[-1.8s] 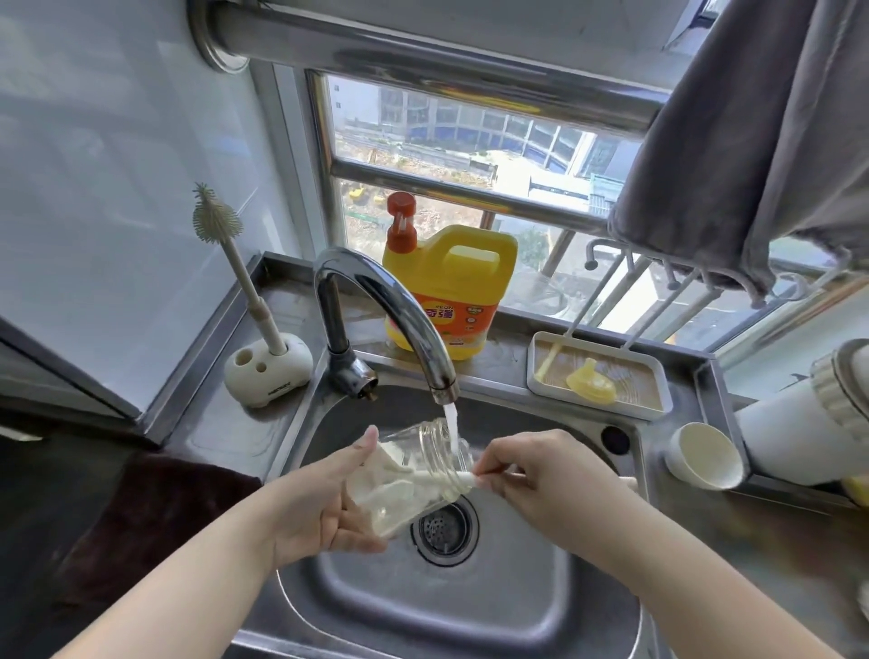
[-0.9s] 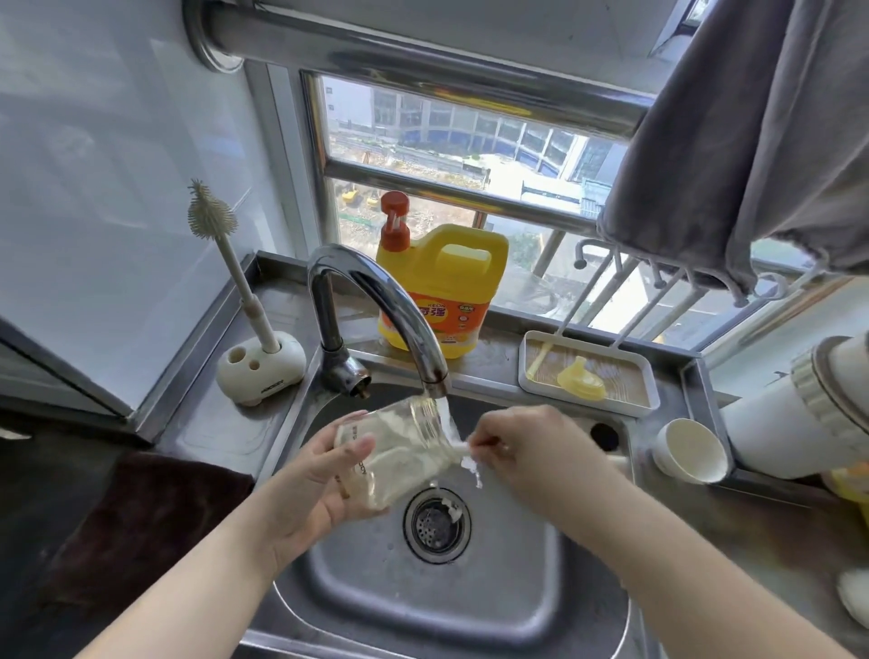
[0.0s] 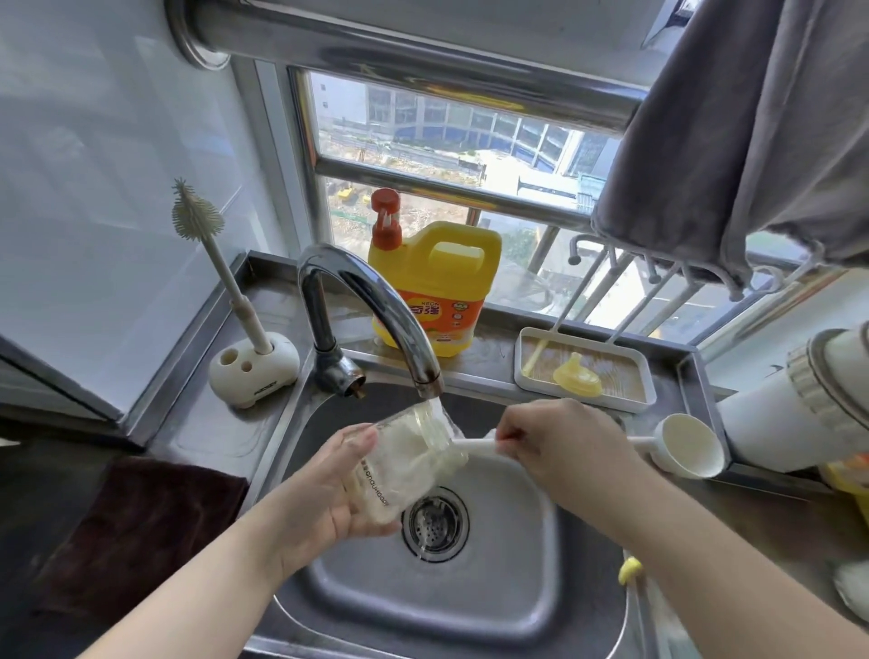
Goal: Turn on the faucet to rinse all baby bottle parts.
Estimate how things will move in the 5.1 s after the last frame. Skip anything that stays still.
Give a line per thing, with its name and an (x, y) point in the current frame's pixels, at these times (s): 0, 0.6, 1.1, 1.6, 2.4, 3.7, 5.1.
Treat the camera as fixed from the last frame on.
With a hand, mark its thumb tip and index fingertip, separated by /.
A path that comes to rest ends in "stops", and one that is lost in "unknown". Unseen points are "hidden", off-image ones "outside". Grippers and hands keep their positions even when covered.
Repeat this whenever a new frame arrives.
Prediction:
clear baby bottle: (405, 458) (378, 462) (362, 443) (409, 455) (403, 425) (399, 463) (407, 458)
white long-handled bottle brush: (486, 446) (525, 473) (527, 489) (489, 477) (466, 426) (466, 461) (481, 454)
left hand: (381, 439)/(396, 435) (377, 465)/(349, 420) (370, 485)/(355, 381) (401, 456)/(400, 419) (391, 434)/(390, 401) (390, 488)/(394, 434) (400, 484)/(395, 427)
right hand: (496, 432)/(492, 435) (539, 473)/(536, 478) (540, 494)/(548, 510) (496, 480)/(498, 488) (474, 416)/(472, 422) (470, 450)/(467, 453) (491, 437)/(490, 442)

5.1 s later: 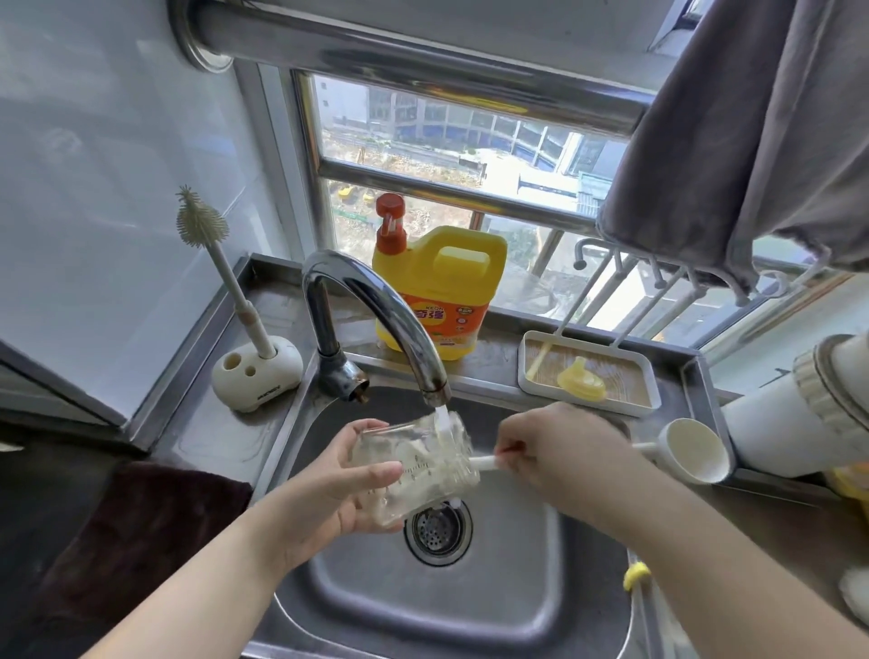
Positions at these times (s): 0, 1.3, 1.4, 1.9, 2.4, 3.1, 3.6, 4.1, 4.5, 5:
clear baby bottle: (413, 466) (397, 463) (397, 468) (399, 487) (422, 508) (519, 524) (556, 524) (621, 422) (662, 364) (653, 360)
white long-handled bottle brush: (487, 462) (519, 460) (507, 477) (564, 470) (571, 486) (624, 513) (640, 503) (731, 454) (791, 411) (767, 418)
left hand: (406, 493)/(400, 433) (386, 450)/(387, 431) (389, 463)/(385, 429) (399, 490)/(391, 455) (423, 511)/(412, 490) (545, 569)/(510, 468) (603, 577)/(542, 464) (671, 471)/(599, 377) (696, 391)/(636, 324) (677, 381)/(636, 316)
right hand: (498, 444)/(496, 449) (526, 449)/(532, 461) (521, 461)/(529, 480) (576, 460)/(579, 470) (588, 497)/(579, 513) (628, 531)/(623, 536) (643, 521)/(642, 533) (741, 472)/(736, 472) (797, 429)/(797, 430) (777, 435)/(765, 430)

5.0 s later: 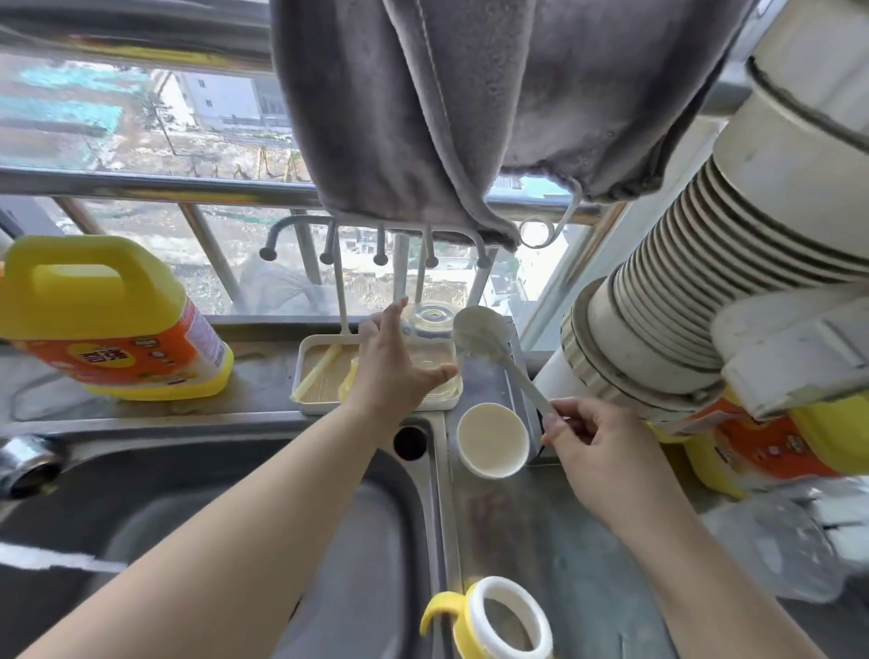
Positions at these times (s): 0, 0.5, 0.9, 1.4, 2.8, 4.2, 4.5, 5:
white long-handled bottle brush: (534, 394) (552, 446) (517, 474) (229, 609) (212, 538) (190, 575) (167, 585) (164, 588)
white bottle cap: (492, 440) (493, 441) (419, 454) (82, 602) outside outside outside (47, 591)
left hand: (456, 365)/(406, 296) (472, 471)/(485, 466) (426, 497)/(406, 514) (93, 634)/outside outside outside/(31, 592) outside (26, 567)/(78, 556)
right hand: (544, 413)/(535, 408) (563, 471)/(558, 470) (529, 502)/(525, 496) (252, 643)/(215, 655) (208, 551)/(210, 544) (201, 587)/(172, 601) (183, 590)/(146, 614) (174, 601)/(167, 595)

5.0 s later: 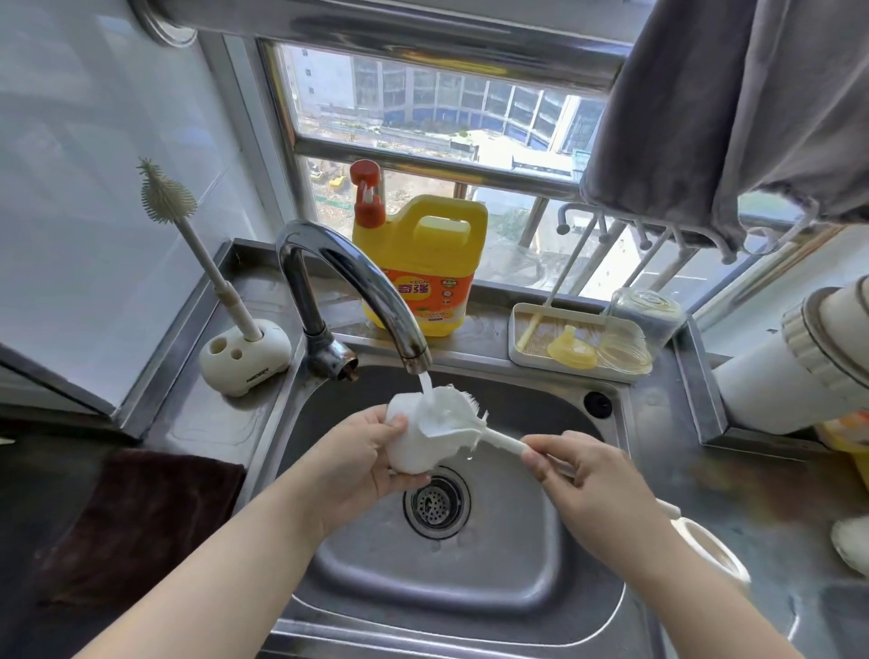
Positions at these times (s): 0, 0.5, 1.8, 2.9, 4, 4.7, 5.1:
white long-handled bottle brush: (512, 444) (503, 420) (487, 430) (482, 466) (474, 447) (476, 460) (494, 443)
white bottle cap: (414, 435) (420, 429) (414, 429) (405, 428) (411, 442) (412, 416) (420, 419)
left hand: (404, 416)/(426, 418) (422, 443)/(424, 441) (431, 477)/(427, 388) (420, 447)/(409, 412) (428, 411)/(421, 421) (426, 437)/(418, 392) (441, 426)/(427, 407)
right hand: (522, 453)/(513, 449) (508, 424)/(499, 423) (501, 428)/(497, 436) (491, 459)/(490, 474) (477, 443)/(467, 445) (485, 459)/(485, 483) (510, 438)/(506, 449)

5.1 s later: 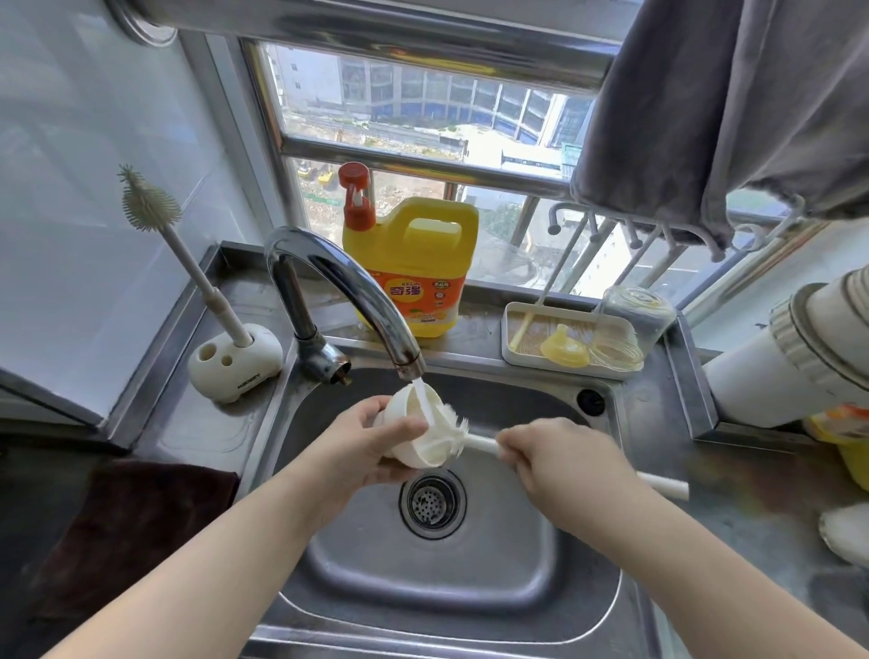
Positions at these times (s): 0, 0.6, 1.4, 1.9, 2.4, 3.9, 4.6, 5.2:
white long-handled bottle brush: (489, 446) (478, 468) (471, 482) (471, 472) (497, 459) (652, 460) (729, 394) (708, 402)
white bottle cap: (414, 424) (406, 437) (410, 446) (419, 428) (430, 440) (526, 463) (554, 308) (555, 331)
left hand: (435, 431)/(421, 411) (423, 432)/(411, 409) (427, 443)/(410, 424) (429, 445)/(423, 410) (442, 445)/(431, 423) (565, 461)/(514, 442) (587, 321)/(542, 278) (556, 349)/(546, 304)
right hand: (505, 441)/(501, 452) (485, 461)/(488, 479) (476, 477)/(492, 501) (482, 470)/(472, 494) (511, 447)/(502, 446) (662, 457)/(650, 467) (741, 397)/(730, 412) (719, 406)/(702, 410)

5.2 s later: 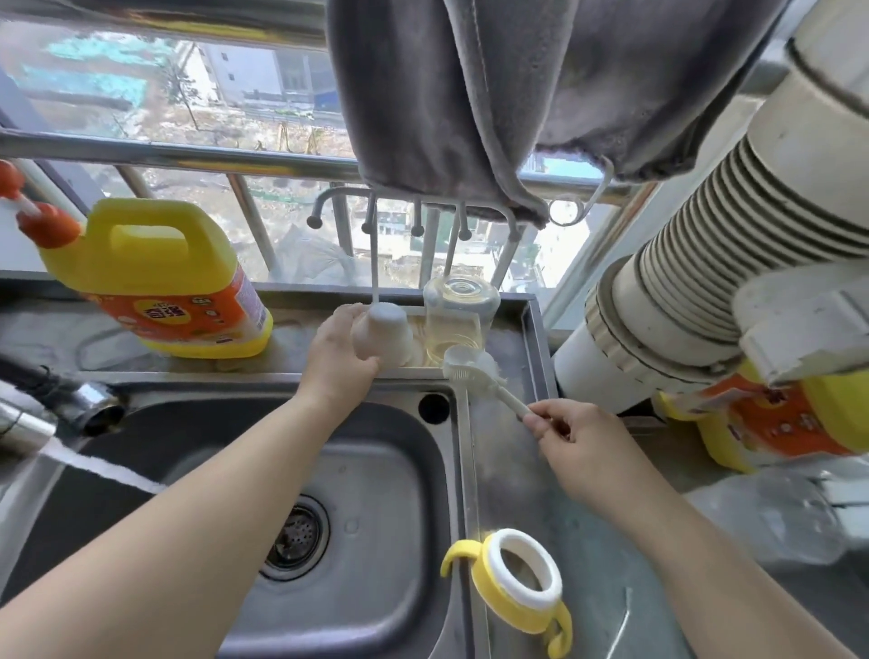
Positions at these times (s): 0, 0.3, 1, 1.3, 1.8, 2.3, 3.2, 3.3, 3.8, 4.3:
white long-handled bottle brush: (516, 406) (529, 435) (539, 520) (364, 464) (242, 482) (239, 486) (229, 467) (227, 503) (231, 514) (240, 506)
yellow and white bottle collar with handles: (517, 579) (517, 579) (482, 592) (269, 523) (119, 544) (112, 521) (96, 546) (90, 536) (100, 546) (117, 530)
left hand: (376, 356)/(365, 306) (431, 449)/(424, 429) (460, 574)/(447, 600) (263, 524)/(274, 535) (142, 510)/(151, 522) (137, 511)/(158, 506) (106, 517)/(134, 529) (102, 508)/(128, 516) (117, 530)/(142, 510) (140, 498)/(153, 492)
right hand: (524, 411)/(513, 415) (541, 444)/(532, 452) (551, 531)/(540, 535) (376, 476)/(364, 487) (249, 487)/(246, 493) (242, 495)/(262, 512) (238, 477)/(236, 480) (233, 510)/(234, 514) (240, 522)/(227, 532) (235, 512)/(249, 515)

